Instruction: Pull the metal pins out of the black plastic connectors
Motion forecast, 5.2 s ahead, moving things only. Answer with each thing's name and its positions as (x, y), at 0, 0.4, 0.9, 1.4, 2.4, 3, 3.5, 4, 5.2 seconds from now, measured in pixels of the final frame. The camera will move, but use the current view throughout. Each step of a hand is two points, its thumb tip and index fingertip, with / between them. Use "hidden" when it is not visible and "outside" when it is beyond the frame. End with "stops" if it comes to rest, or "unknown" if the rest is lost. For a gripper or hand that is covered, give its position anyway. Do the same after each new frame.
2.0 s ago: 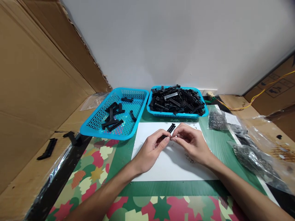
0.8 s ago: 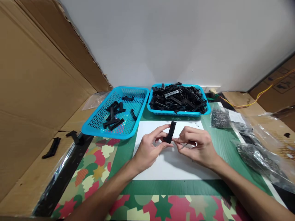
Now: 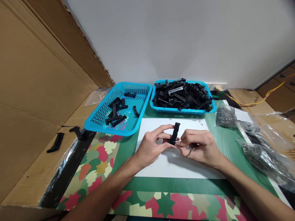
black plastic connector: (175, 134) (175, 135) (177, 136) (174, 134) (175, 137) (174, 141) (177, 138) (177, 138) (175, 136)
thin metal pick tool: (190, 151) (189, 152) (189, 152) (183, 153) (183, 141) hidden hidden hidden hidden
left hand: (176, 145)/(175, 127) (176, 145)/(174, 128) (176, 145)/(176, 130) (173, 142)/(173, 128) (175, 140)/(181, 135) (176, 144)/(174, 141) (177, 143)/(175, 142) (177, 143)/(175, 142) (176, 143)/(173, 144)
right hand: (180, 145)/(184, 153) (181, 145)/(184, 152) (180, 146)/(187, 154) (183, 142)/(179, 149) (185, 137)/(178, 138) (179, 140)/(174, 143) (179, 143)/(178, 147) (179, 143)/(176, 146) (179, 142)/(173, 146)

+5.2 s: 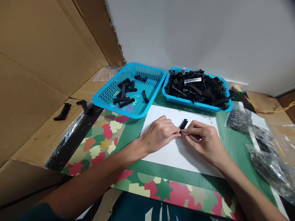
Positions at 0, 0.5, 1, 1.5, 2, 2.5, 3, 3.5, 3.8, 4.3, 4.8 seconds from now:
black plastic connector: (182, 126) (181, 127) (180, 128) (180, 126) (169, 83) hidden hidden hidden hidden hidden hidden
thin metal pick tool: hidden hidden (194, 121) (190, 122) (206, 119) (201, 120) (192, 121) (181, 129) (184, 129) (189, 126) (197, 123)
left hand: (181, 134)/(177, 134) (181, 133)/(178, 133) (180, 133)/(177, 134) (180, 132)/(176, 134) (173, 87)/(170, 86) (160, 69)/(163, 69) (142, 81)/(142, 76) (136, 64)/(137, 68) (137, 75)/(135, 79) (133, 94)/(137, 91) (130, 93)/(134, 92)
right hand: (185, 133)/(179, 136) (193, 126)/(183, 123) (184, 127)/(183, 128) (183, 127)/(180, 129) (199, 120)/(196, 120) (195, 125)/(191, 124) (196, 120)/(188, 122) (181, 133)/(179, 135) (185, 130)/(185, 134) (189, 126)/(186, 129) (197, 123)/(193, 126)

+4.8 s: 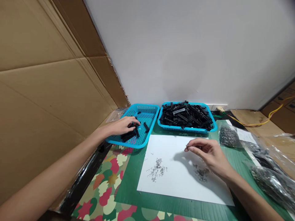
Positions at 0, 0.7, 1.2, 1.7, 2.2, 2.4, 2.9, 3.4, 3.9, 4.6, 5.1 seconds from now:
black plastic connector: hidden (171, 130) (178, 142) (178, 145) (176, 141) (179, 142) (183, 149) (182, 150) stops
thin metal pick tool: (189, 146) (194, 148) (187, 153) (190, 155) (191, 155) (202, 164) (199, 177) (198, 175) (197, 175) (197, 166) (197, 164)
left hand: (137, 128)/(140, 126) (172, 136)/(164, 133) (181, 149)/(172, 145) (182, 153)/(172, 150) (182, 151)/(171, 148) (182, 152)/(173, 149) (186, 163)/(176, 154) (184, 163)/(175, 155) (182, 164)/(175, 156) (178, 153)/(176, 155) (182, 155)/(178, 155)
right hand: (188, 147)/(187, 149) (190, 148)/(190, 147) (188, 151)/(185, 154) (185, 151)/(183, 154) (185, 153)/(182, 154) (187, 151)/(187, 155) (187, 160)/(188, 168) (187, 159)/(182, 162) (187, 159)/(183, 165) (183, 159)/(181, 156) (185, 155)/(182, 157)

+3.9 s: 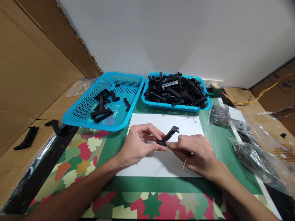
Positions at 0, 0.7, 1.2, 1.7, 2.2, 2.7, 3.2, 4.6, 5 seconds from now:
black plastic connector: (169, 136) (170, 134) (168, 136) (166, 137) (166, 140) (163, 141) (162, 140) (158, 121) (162, 124)
thin metal pick tool: (184, 163) (186, 153) (185, 150) (182, 135) (178, 122) (171, 126) (168, 127) (177, 141) (182, 133)
left hand: (168, 151)/(160, 142) (164, 140)/(161, 141) (168, 140)/(163, 139) (165, 141)/(165, 138) (164, 143)/(165, 142) (164, 143)/(164, 144) (162, 143)/(163, 143) (158, 129)/(161, 126) (163, 135)/(171, 134)
right hand: (174, 145)/(169, 152) (170, 146)/(167, 143) (172, 139)/(168, 142) (172, 136)/(167, 135) (168, 128)/(170, 129) (163, 133)/(166, 139) (160, 134)/(164, 140) (181, 143)/(181, 147) (179, 134)/(181, 137)

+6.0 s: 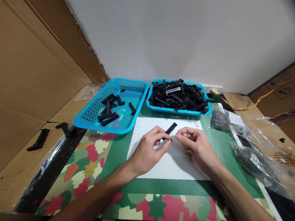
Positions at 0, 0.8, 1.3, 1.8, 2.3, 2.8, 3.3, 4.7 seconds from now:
black plastic connector: (169, 130) (168, 128) (172, 143) (172, 143) (172, 143) (172, 142) (172, 142) (145, 76)
thin metal pick tool: (185, 134) (193, 129) (190, 133) hidden hidden hidden (189, 126) hidden
left hand: (170, 141)/(173, 142) (170, 139)/(173, 141) (175, 150)/(178, 146) (173, 149)/(178, 145) (172, 148)/(179, 147) (171, 147)/(177, 145) (169, 147)/(176, 145) (147, 66)/(150, 78)
right hand: (175, 136)/(176, 139) (178, 132)/(179, 137) (179, 136)/(181, 141) (178, 136)/(179, 141) (177, 136)/(179, 141) (186, 132)/(181, 133) (182, 128)/(184, 132) (184, 132)/(181, 135)

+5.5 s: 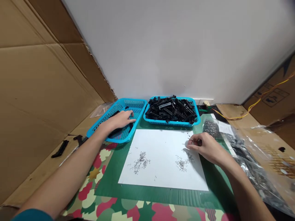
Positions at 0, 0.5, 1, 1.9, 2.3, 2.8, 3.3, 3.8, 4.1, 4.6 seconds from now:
black plastic connector: (131, 126) (130, 121) (138, 128) (155, 144) (155, 144) (153, 145) (153, 145) (162, 152) stops
thin metal pick tool: (190, 141) (185, 142) (182, 141) (168, 149) (174, 142) (172, 147) (171, 147) (179, 145) (176, 147) hidden
right hand: (188, 143)/(190, 149) (185, 148)/(184, 151) (177, 144)/(179, 144) (169, 148)/(164, 145) (169, 142)/(171, 149) (165, 148)/(165, 153) (165, 147)/(166, 150) (173, 145)/(179, 152) (173, 148)/(174, 152) (174, 150)/(175, 152)

